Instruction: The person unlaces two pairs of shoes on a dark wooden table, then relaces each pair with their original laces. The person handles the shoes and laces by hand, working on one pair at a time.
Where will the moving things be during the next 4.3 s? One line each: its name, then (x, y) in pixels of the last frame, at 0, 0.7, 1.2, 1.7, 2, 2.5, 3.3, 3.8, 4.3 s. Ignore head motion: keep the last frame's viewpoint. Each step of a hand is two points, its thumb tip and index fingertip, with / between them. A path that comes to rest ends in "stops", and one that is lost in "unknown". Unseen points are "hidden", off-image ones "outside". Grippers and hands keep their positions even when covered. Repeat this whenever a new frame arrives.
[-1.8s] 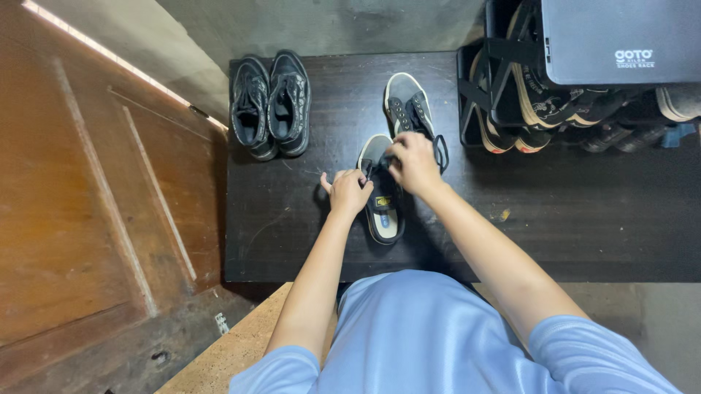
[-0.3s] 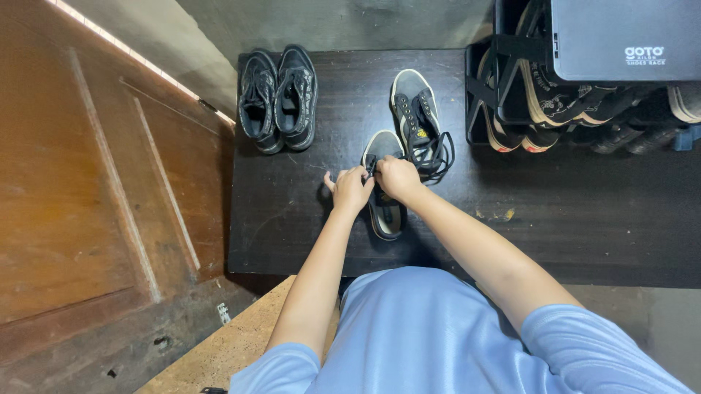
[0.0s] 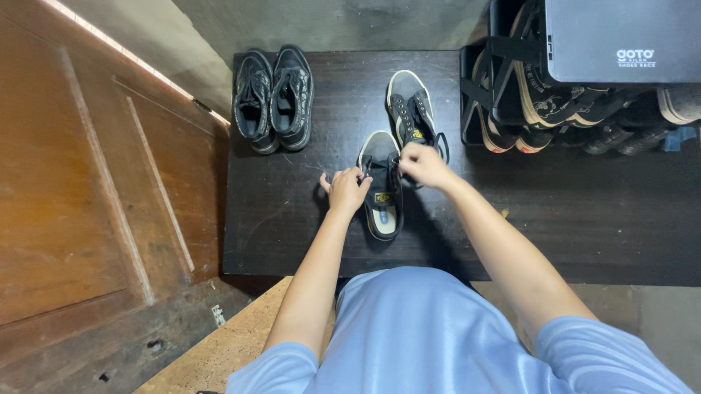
black shoelace: (402, 163) (409, 165) (401, 163) (373, 163) (382, 165) (382, 160) (360, 161) (349, 167) (347, 166)
left hand: (370, 180)/(362, 181) (386, 171)/(385, 165) (386, 175)/(385, 163) (328, 133)/(320, 126) (388, 173)/(386, 167) (371, 133)/(373, 141) (346, 139)/(343, 141) (384, 174)/(380, 160) (370, 153)/(367, 152)
right hand: (399, 164)/(404, 166) (391, 190)/(400, 181) (389, 175)/(401, 171) (393, 172)/(401, 169) (394, 174)/(403, 171) (394, 173)/(403, 171) (395, 175)/(405, 172) (391, 172)/(398, 160) (394, 167)/(401, 169)

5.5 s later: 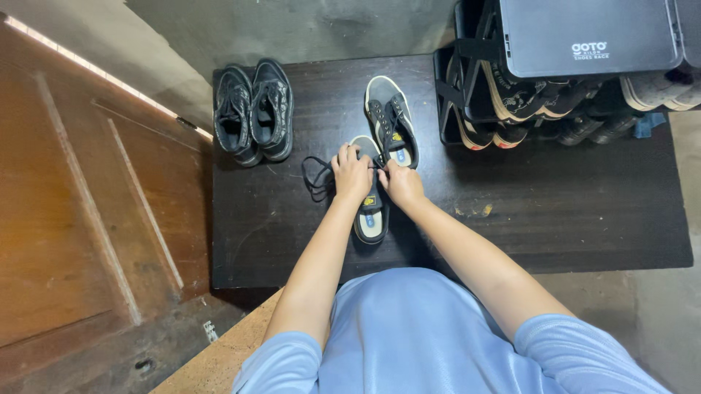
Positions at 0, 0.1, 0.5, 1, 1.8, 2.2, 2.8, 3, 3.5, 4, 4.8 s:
black shoelace: (332, 173) (332, 172) (338, 166) (343, 163) (349, 153) (353, 137) (333, 161) (344, 151) (334, 157) stops
left hand: (371, 171)/(370, 165) (367, 162)/(364, 156) (344, 137)/(343, 133) (365, 142)/(366, 145) (362, 133)/(366, 139) (355, 132)/(350, 115) (351, 166)/(349, 167) (352, 142)/(348, 141) (352, 172)/(350, 169) (354, 156)/(338, 150) (351, 174)/(348, 168)
right hand: (379, 171)/(388, 170) (380, 171)/(389, 170) (380, 172)/(390, 171) (380, 172)/(390, 171) (379, 173)/(389, 168) (372, 150)/(373, 144) (366, 146)/(371, 131) (353, 172)/(356, 152) (360, 181)/(362, 154) (361, 183)/(365, 149) (362, 182)/(366, 150)

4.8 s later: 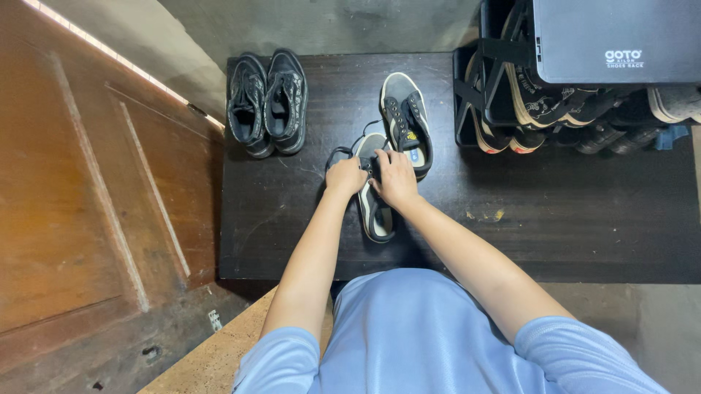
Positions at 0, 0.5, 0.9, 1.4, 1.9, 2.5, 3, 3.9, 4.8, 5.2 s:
black shoelace: (349, 154) (364, 160) (369, 148) (355, 166) (360, 161) (359, 153) (357, 166) (360, 164) (362, 160) (365, 161)
left hand: (361, 172)/(357, 166) (375, 147)/(379, 156) (364, 132)/(365, 139) (369, 173)/(360, 175) (365, 142)/(366, 153) (354, 138)/(358, 148) (337, 147)/(340, 150) (393, 173)/(395, 183) (381, 159)/(385, 161) (389, 170)/(387, 162)
right hand: (372, 182)/(378, 149) (373, 182)/(381, 151) (373, 181)/(375, 159) (378, 181)/(377, 152) (371, 184)/(384, 147) (400, 153)/(398, 156) (454, 141)/(456, 153) (423, 143)/(409, 155) (396, 163)/(397, 158) (399, 162)/(398, 159)

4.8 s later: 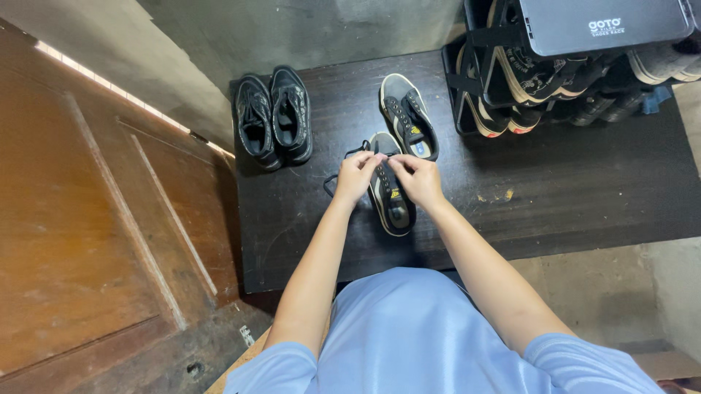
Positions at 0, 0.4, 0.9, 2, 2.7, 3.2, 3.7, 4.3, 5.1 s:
black shoelace: (360, 161) (363, 162) (359, 162) (357, 166) (380, 144) (392, 161) (364, 183) (350, 149) (377, 160)
left hand: (378, 158)/(383, 159) (388, 168)/(385, 161) (390, 177)/(387, 171) (386, 164)/(388, 159) (325, 133)/(327, 133) (376, 167)/(364, 157) (362, 171)/(367, 172) (293, 146)/(298, 146) (381, 169)/(380, 169)
right hand: (394, 160)/(394, 156) (397, 159)/(395, 156) (391, 163)/(389, 162) (393, 164)/(388, 167) (420, 141)/(421, 146) (408, 149)/(418, 155) (398, 158)/(404, 169) (433, 147)/(437, 161) (387, 153)/(376, 165)

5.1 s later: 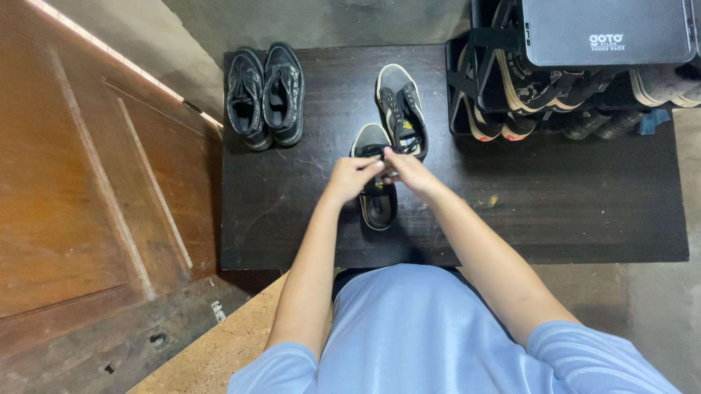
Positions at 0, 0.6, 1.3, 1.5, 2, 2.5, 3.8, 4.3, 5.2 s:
black shoelace: (377, 155) (395, 164) (383, 152) (388, 152) (394, 152) (382, 163) (377, 169) (385, 162) (391, 162)
left hand: (380, 165)/(379, 164) (392, 181)/(386, 162) (339, 142)/(351, 146) (337, 141)/(348, 144) (346, 147)/(344, 148) (330, 137)/(330, 159) (359, 147)/(365, 156) (368, 171)/(366, 147) (362, 159)/(363, 157)
right hand: (388, 149)/(374, 160) (400, 131)/(399, 134) (434, 130)/(441, 148) (447, 131)/(454, 139) (450, 137)/(454, 124) (427, 153)/(431, 172) (380, 176)/(386, 176) (389, 171)/(393, 179) (394, 170)/(396, 180)

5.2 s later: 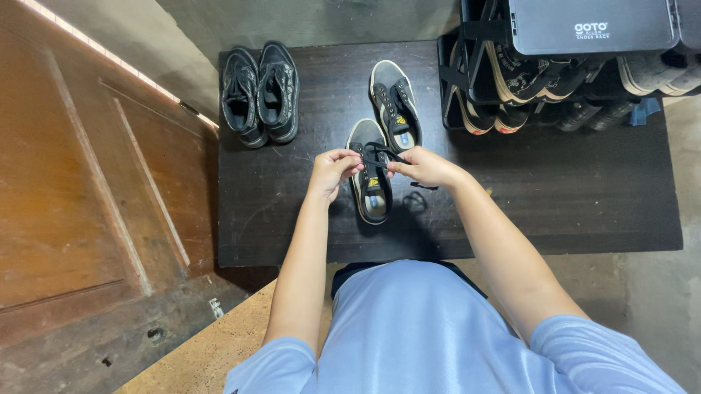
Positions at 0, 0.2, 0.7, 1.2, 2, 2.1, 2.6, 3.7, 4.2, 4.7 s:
black shoelace: (384, 159) (385, 159) (381, 167) (378, 161) (375, 153) (370, 151) (375, 156) (390, 176) (393, 165) (376, 164)
left hand: (356, 157)/(357, 155) (354, 155)/(359, 154) (360, 171)/(367, 157) (357, 158)/(360, 154) (334, 145)/(335, 139) (318, 142)/(320, 136) (357, 149)/(359, 144) (386, 152)/(384, 152) (375, 154)/(356, 173) (344, 155)/(328, 174)
right hand: (388, 167)/(390, 177) (388, 167)/(390, 176) (390, 176)/(393, 186) (391, 171)/(389, 179) (406, 158)/(402, 167) (418, 159)/(413, 169) (369, 163)/(368, 137) (373, 165)/(373, 165) (385, 161)/(389, 171) (395, 173)/(402, 168)

